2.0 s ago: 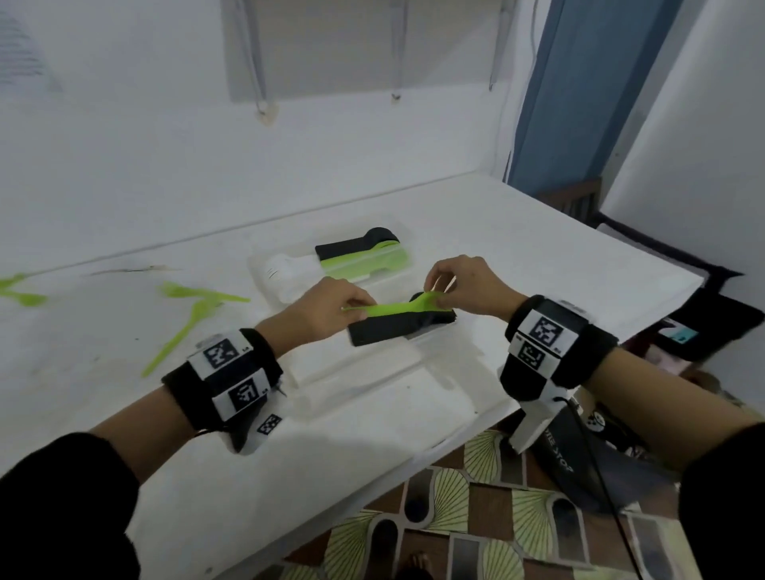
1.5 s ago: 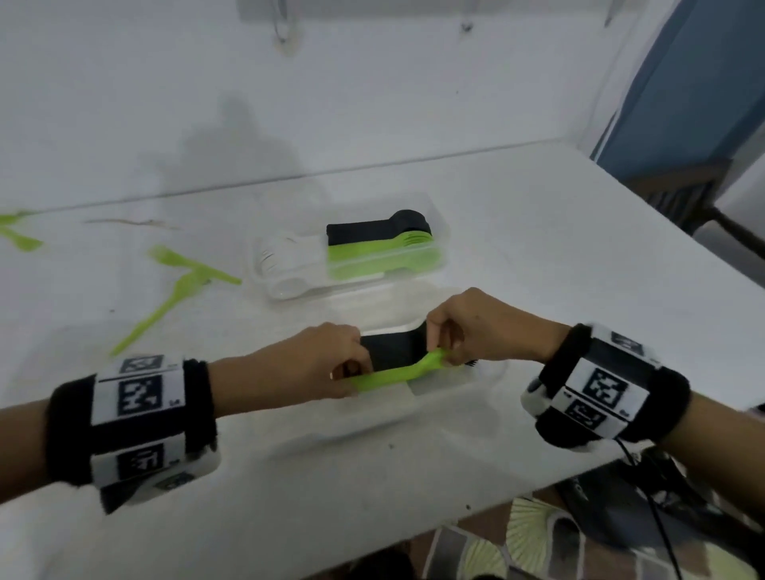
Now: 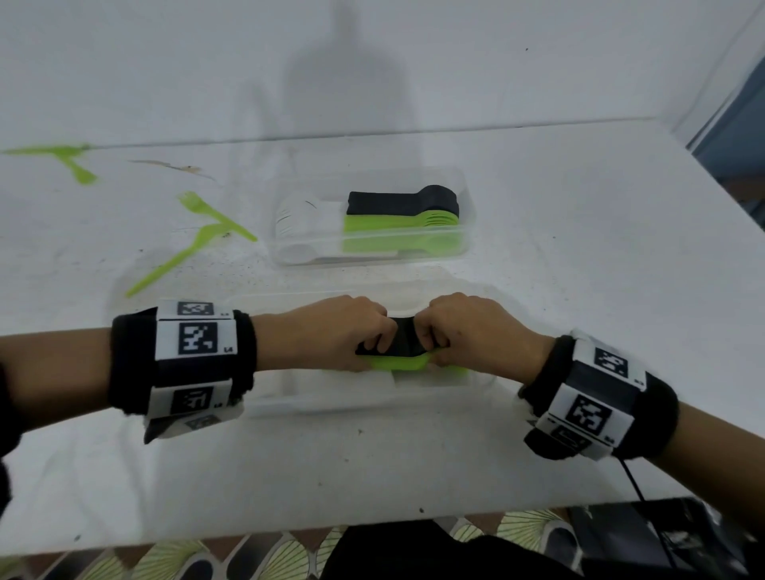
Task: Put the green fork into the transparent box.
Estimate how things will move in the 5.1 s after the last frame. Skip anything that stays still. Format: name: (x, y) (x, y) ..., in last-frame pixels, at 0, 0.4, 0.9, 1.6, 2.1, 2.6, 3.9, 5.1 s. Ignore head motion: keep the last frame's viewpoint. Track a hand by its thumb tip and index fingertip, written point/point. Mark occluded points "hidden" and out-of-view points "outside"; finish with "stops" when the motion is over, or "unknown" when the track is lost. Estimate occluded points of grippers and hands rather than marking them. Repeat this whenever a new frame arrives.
green plastic fork stack: (400, 362) (401, 364) (378, 377) hidden hidden hidden hidden hidden
green plastic fork: (177, 259) (177, 259) (177, 259) (177, 259) (174, 226) (171, 188) (38, 90) outside
green plastic fork: (218, 215) (218, 215) (218, 215) (218, 215) (218, 215) (195, 199) (53, 148) hidden
bunch of green forks: (50, 151) (50, 151) (50, 151) (50, 151) (50, 151) (50, 151) (73, 155) outside
left hand: (372, 357)/(386, 345) (371, 364)/(379, 345) (251, 283)/(257, 282) (49, 219)/(52, 216) (167, 193)/(165, 185) (182, 197)/(171, 195) (65, 157)/(78, 147) outside
right hand: (431, 348)/(427, 343) (444, 343)/(429, 347) (336, 310)/(332, 305) (142, 226)/(166, 218) (190, 222)/(200, 218) (166, 167)/(168, 142) (41, 102)/(42, 104) outside

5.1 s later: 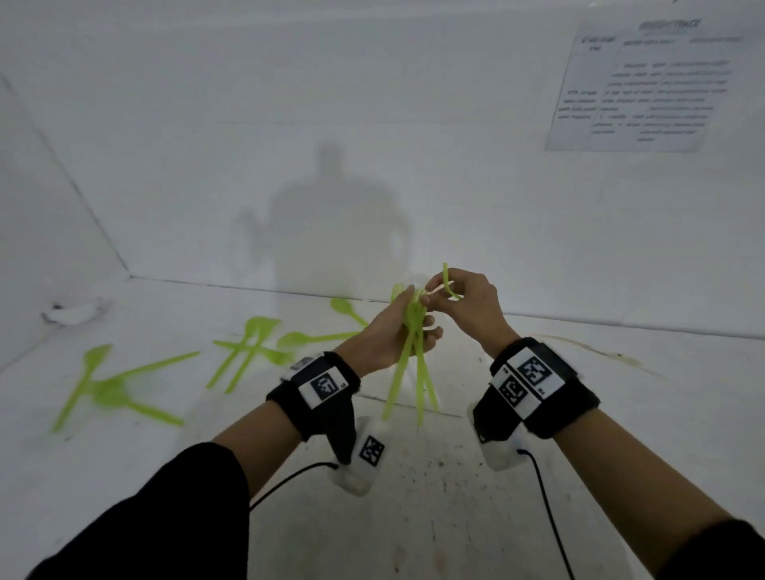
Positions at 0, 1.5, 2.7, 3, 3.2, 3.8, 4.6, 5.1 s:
bunch of green forks: (412, 353) (307, 390) outside outside outside outside outside outside
green plastic spoon: (349, 311) (356, 328) outside outside outside outside outside outside
left hand: (416, 284)/(431, 306) (306, 334)/(308, 336) outside outside outside outside outside outside
right hand: (422, 295)/(427, 293) (369, 354)/(376, 329) outside outside outside outside outside outside

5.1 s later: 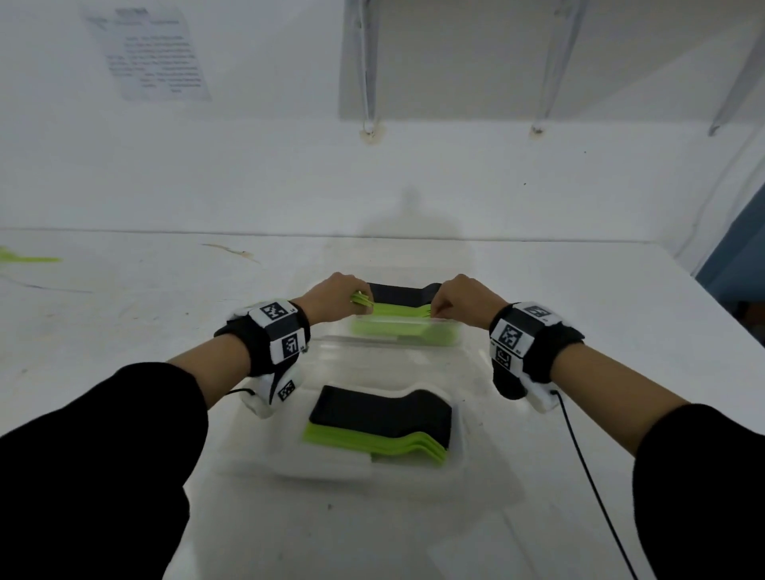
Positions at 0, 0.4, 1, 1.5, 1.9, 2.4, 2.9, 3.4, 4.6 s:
bunch of green forks: (361, 299) (341, 324) (330, 334) (327, 337) (311, 322) (320, 348) (323, 362) (375, 396) (378, 439)
green plastic spoon: (404, 311) (415, 332) hidden hidden hidden hidden hidden hidden hidden
left hand: (369, 312)/(367, 306) (394, 324)/(389, 284) (364, 308)/(373, 326) (365, 320)/(367, 343) (345, 309)/(354, 324) (366, 312)/(373, 342) (374, 353)/(371, 366) (362, 389)/(362, 397) (362, 453)/(375, 436)
right hand: (438, 313)/(433, 316) (424, 285)/(420, 293) (387, 292)/(382, 284) (378, 299)/(372, 284) (402, 317)/(403, 293) (385, 307)/(384, 291) (383, 319)/(375, 310) (407, 386)/(392, 376) (429, 439)/(415, 433)

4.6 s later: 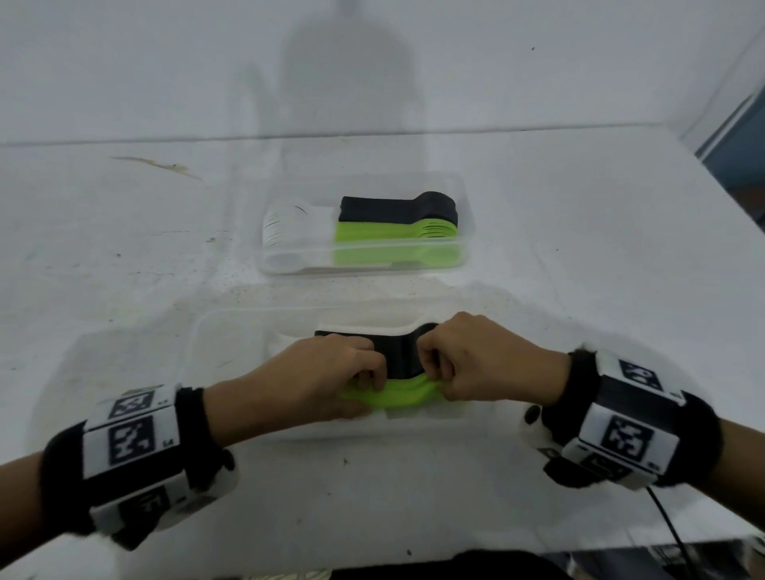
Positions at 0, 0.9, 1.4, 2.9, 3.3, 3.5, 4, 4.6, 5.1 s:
bunch of green forks: (394, 392) (403, 395) (381, 421) hidden hidden hidden hidden hidden hidden
left hand: (374, 405)/(386, 383) (379, 399)/(386, 383) (215, 332)/(225, 322) outside outside outside outside outside outside
right hand: (447, 379)/(432, 376) (416, 388)/(406, 385) (261, 332)/(240, 326) outside outside outside outside outside outside

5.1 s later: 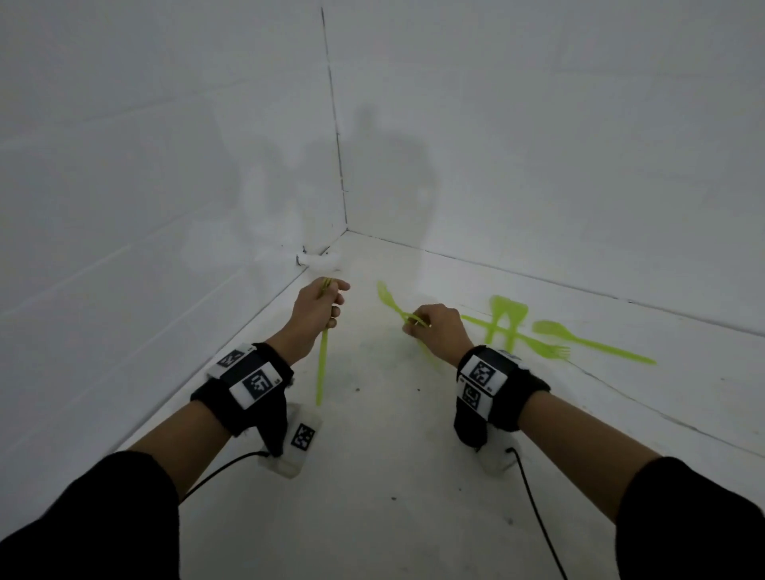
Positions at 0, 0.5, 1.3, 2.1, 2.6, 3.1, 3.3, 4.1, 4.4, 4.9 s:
bunch of green forks: (324, 343) (426, 327) (463, 321) (479, 338) (493, 277) (486, 312) (466, 324) (536, 373) (589, 442) (758, 558)
green plastic fork: (397, 306) (459, 301) (589, 316) (567, 292) (567, 321) (557, 296) (521, 308) (574, 330) (609, 382) outside
green plastic fork: (421, 341) (437, 335) hidden hidden hidden hidden hidden hidden hidden hidden
left hand: (336, 281)/(348, 289) (425, 284)/(439, 281) (498, 280)/(511, 278) (500, 294)/(523, 288) (502, 290)/(498, 281) (508, 302)/(497, 310) (497, 285)/(500, 294) (540, 313)/(554, 312) (580, 329)/(603, 366) outside
right hand: (404, 325)/(411, 324) (444, 309)/(448, 322) (569, 339)/(571, 328) (572, 292)/(573, 307) (581, 335)/(581, 331) (547, 311)/(552, 318) (503, 329)/(529, 323) (560, 321)/(548, 327) (615, 420)/(603, 393) outside

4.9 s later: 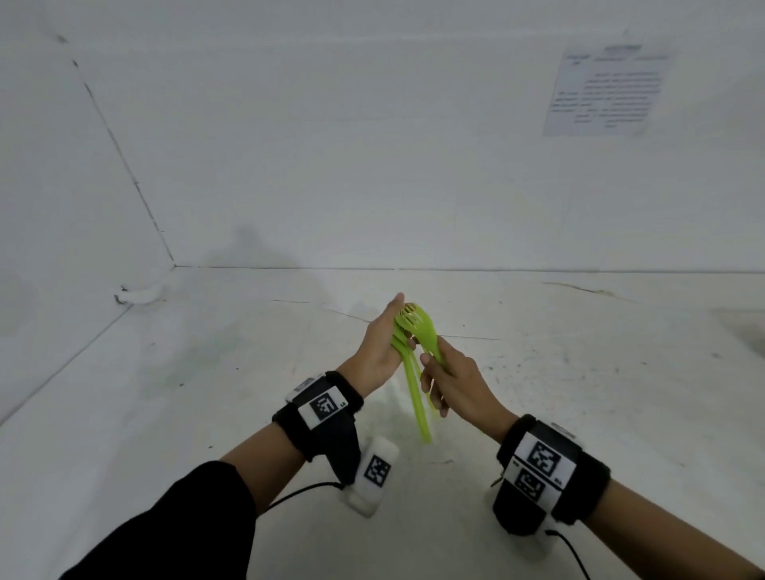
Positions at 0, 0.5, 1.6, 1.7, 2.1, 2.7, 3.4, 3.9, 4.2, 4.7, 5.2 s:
bunch of green forks: (412, 377) (427, 379) (422, 374) (421, 375) (424, 366) (410, 362) (408, 366) (405, 377) (414, 365) (496, 328) (647, 360)
green plastic fork: (430, 347) (468, 362) (451, 371) (450, 372) (440, 372) (442, 327) (434, 368) hidden hidden hidden hidden
left hand: (406, 296)/(415, 312) (417, 315)/(434, 316) (436, 316)/(439, 323) (429, 319)/(438, 322) (427, 305)/(427, 311) (385, 290)/(409, 301) (399, 299)/(400, 312) (410, 294)/(413, 313) (421, 301)/(424, 300) (488, 365)/(488, 348) (592, 377)/(597, 355)
right hand: (422, 351)/(411, 345) (451, 347)/(441, 345) (435, 336)/(426, 358) (435, 336)/(425, 362) (420, 351)/(423, 354) (446, 339)/(439, 348) (421, 340)/(408, 355) (405, 357)/(393, 360) (415, 351)/(403, 352) (505, 318)/(515, 288) (679, 362)/(690, 342)

